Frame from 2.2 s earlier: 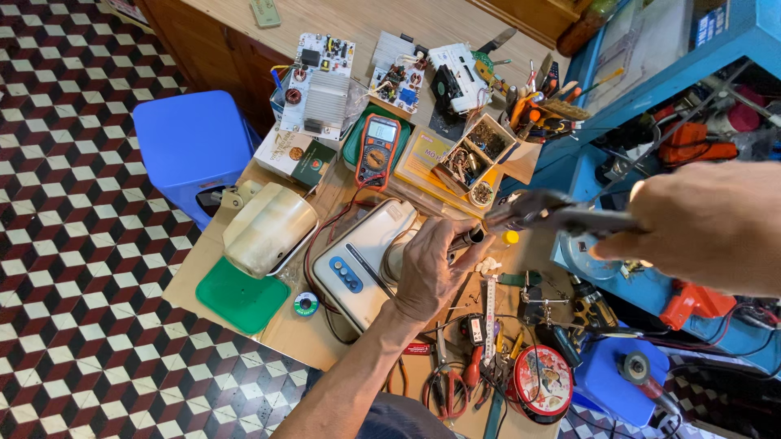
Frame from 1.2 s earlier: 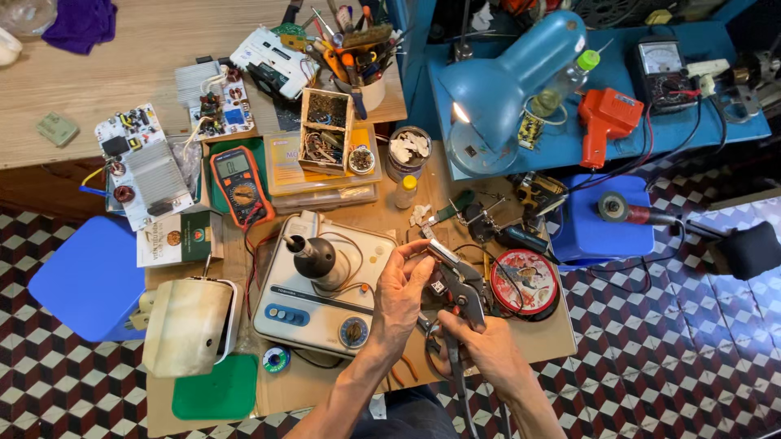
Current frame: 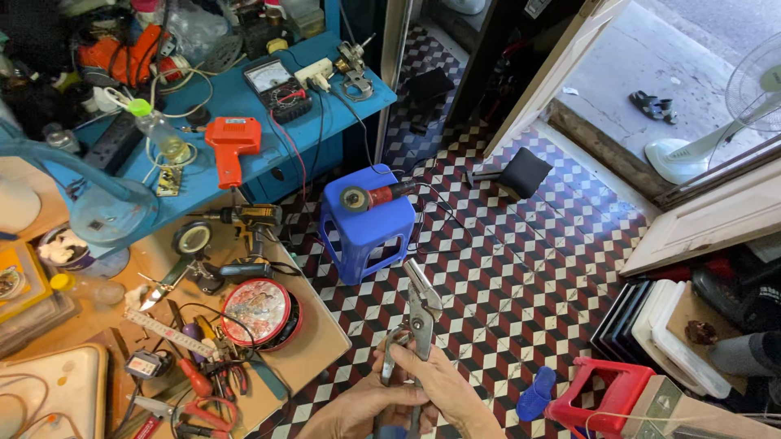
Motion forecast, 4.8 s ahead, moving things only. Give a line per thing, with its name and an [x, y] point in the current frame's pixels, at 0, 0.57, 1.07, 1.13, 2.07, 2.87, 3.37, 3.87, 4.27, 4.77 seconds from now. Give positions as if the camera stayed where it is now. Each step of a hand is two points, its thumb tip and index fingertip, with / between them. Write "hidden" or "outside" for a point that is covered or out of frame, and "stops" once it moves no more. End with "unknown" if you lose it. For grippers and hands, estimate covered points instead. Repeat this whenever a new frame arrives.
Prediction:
grey slip-joint pliers: [417, 334] [412, 239] [462, 179] [468, 172] [544, 81] outside outside outside outside outside
short shiny metal tube: [416, 274] [406, 204] [458, 146] [464, 139] [543, 50] outside outside outside outside outside
red and black angle grinder: [381, 195] [381, 195] [382, 199] [378, 202] [639, 55] outside outside outside outside outside
left hand: [424, 387]/[421, 368] [424, 268]/[424, 275] unknown
right hand: [396, 343]/[380, 352] [423, 245]/[415, 261] [387, 209]/[376, 190] [386, 211]/[373, 194] [645, 57]/[625, 61] outside outside outside outside outside

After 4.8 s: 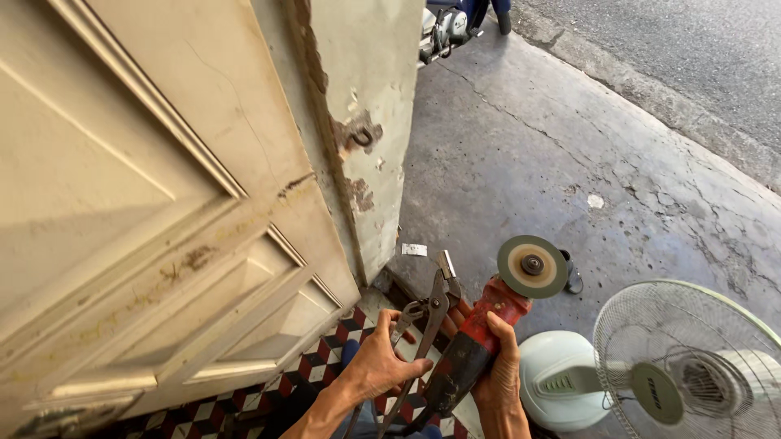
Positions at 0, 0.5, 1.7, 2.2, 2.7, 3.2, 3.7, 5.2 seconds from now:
grey slip-joint pliers: [433, 310] [423, 275] [386, 225] [389, 228] [393, 227] [395, 228] [395, 230] [400, 232]
short shiny metal tube: [447, 265] [446, 238] [403, 182] [408, 187] [410, 185] [412, 187] stops
red and black angle grinder: [489, 320] [475, 290] [466, 240] [460, 236] [460, 236] [462, 238] [462, 238] [468, 234]
left hand: [425, 363]/[403, 321] [399, 328]/[379, 260] [374, 276]/[343, 238] [376, 278]/[344, 237] [379, 278]/[345, 234] [379, 275]/[346, 236] [380, 279]/[349, 236] [387, 282]/[354, 239]
right hand: [494, 317]/[464, 304] [476, 286]/[455, 279] [437, 246]/[459, 232] [430, 244]/[454, 229] [430, 243]/[454, 229] [432, 246]/[457, 230] [433, 246]/[459, 231] [438, 242]/[460, 227]

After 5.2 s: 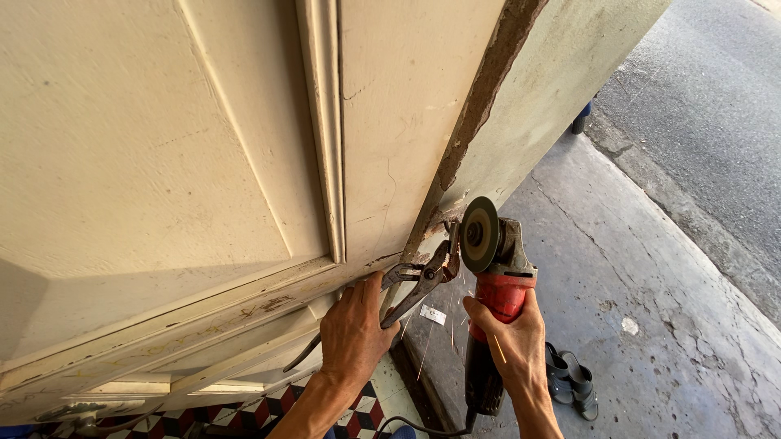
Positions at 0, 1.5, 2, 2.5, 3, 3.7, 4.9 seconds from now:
red and black angle grinder: [500, 301] [499, 289] stops

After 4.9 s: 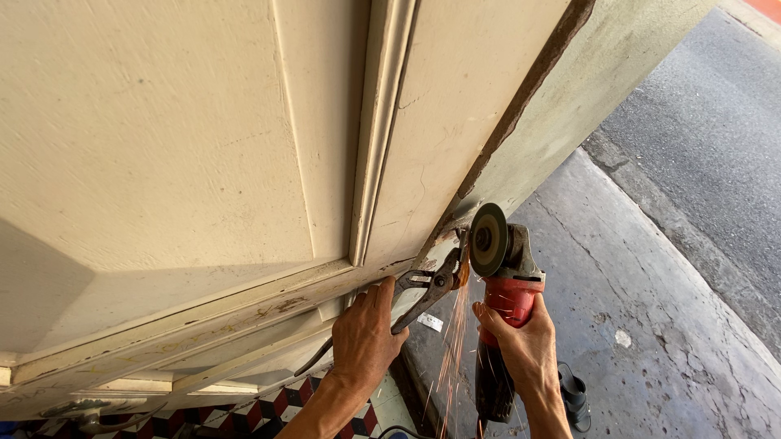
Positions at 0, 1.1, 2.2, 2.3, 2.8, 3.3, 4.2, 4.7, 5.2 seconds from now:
grey slip-joint pliers: [437, 283] [436, 280] [488, 306] [492, 294] [498, 272] [499, 273] [501, 274] [502, 277] [493, 277]
short shiny metal tube: [464, 245] [464, 243] [526, 278] [527, 266] [528, 248] [528, 249] [529, 250] [530, 256] [521, 247]
red and black angle grinder: [508, 306] [507, 302] [579, 311] [584, 308] [572, 304] [568, 300] stops
left hand: [409, 331]/[389, 279] [410, 328]/[391, 277] [460, 342]/[453, 294] [464, 330]/[457, 282] [469, 307]/[466, 261] [469, 306]/[466, 261] [471, 308]/[467, 262] [472, 310]/[468, 264] [464, 312]/[456, 264]
right hand: [478, 309]/[500, 298] [477, 306]/[498, 296] [572, 297]/[569, 296] [574, 298]/[573, 296] [553, 296]/[560, 295] [548, 293]/[558, 292] stops

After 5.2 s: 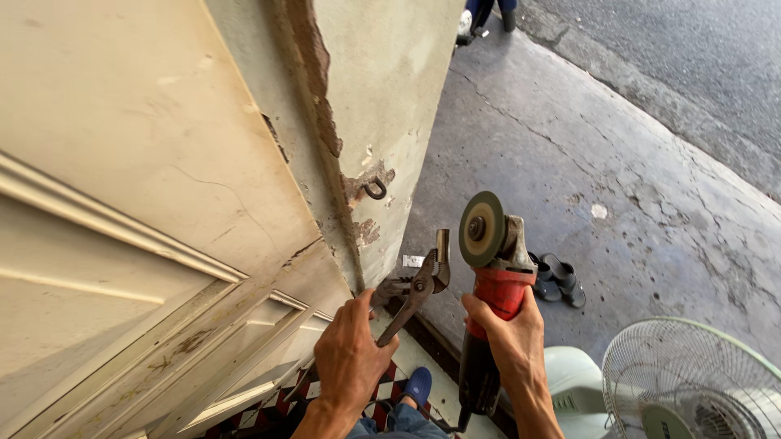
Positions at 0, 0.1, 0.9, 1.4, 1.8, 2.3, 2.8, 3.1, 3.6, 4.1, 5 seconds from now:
grey slip-joint pliers: [417, 289] [396, 286] [386, 272] stops
short shiny metal tube: [442, 245] [419, 238] [409, 226] stops
red and black angle grinder: [497, 299] [499, 303] [467, 293] [467, 295] [464, 294] [461, 293] [460, 291] [461, 290] stops
left hand: [396, 338]/[369, 290] [379, 337]/[348, 292] [374, 326]/[336, 282] [375, 328]/[337, 285] [376, 327]/[337, 284] [374, 329]/[336, 285] [375, 327]/[336, 285] stops
right hand: [470, 299]/[489, 288] [469, 304]/[488, 291] [432, 301]/[458, 279] [434, 303]/[459, 281] [431, 304]/[457, 282] [428, 304]/[454, 282] [427, 302]/[453, 281] [429, 301]/[453, 278] [429, 300]/[454, 280] [428, 299]/[454, 280] [431, 294]/[455, 273]

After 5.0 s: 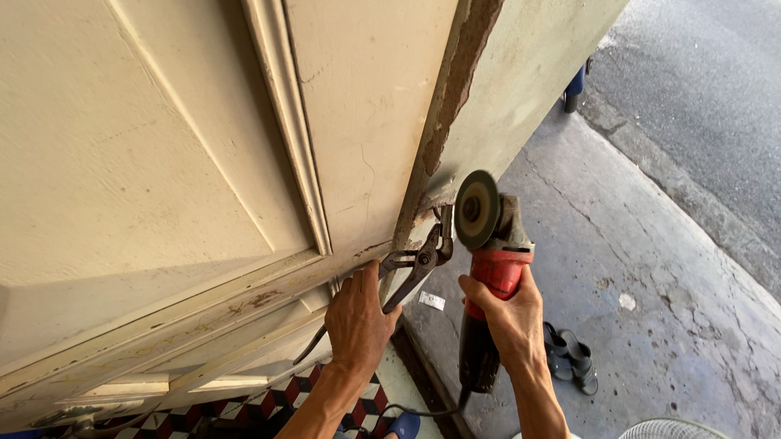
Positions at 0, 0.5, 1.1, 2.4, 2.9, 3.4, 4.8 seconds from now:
grey slip-joint pliers: [421, 261] [451, 333] [422, 356] outside outside outside hidden
short shiny metal tube: [445, 222] [475, 274] [427, 295] outside outside outside hidden
red and black angle grinder: [494, 278] [542, 285] [494, 308] outside outside outside hidden
left hand: [403, 306]/[375, 262] [466, 380]/[439, 338] [448, 401]/[409, 361] outside outside outside unknown
right hand: [467, 281]/[487, 268] [527, 269]/[532, 266] [488, 293]/[487, 293] outside outside outside unknown

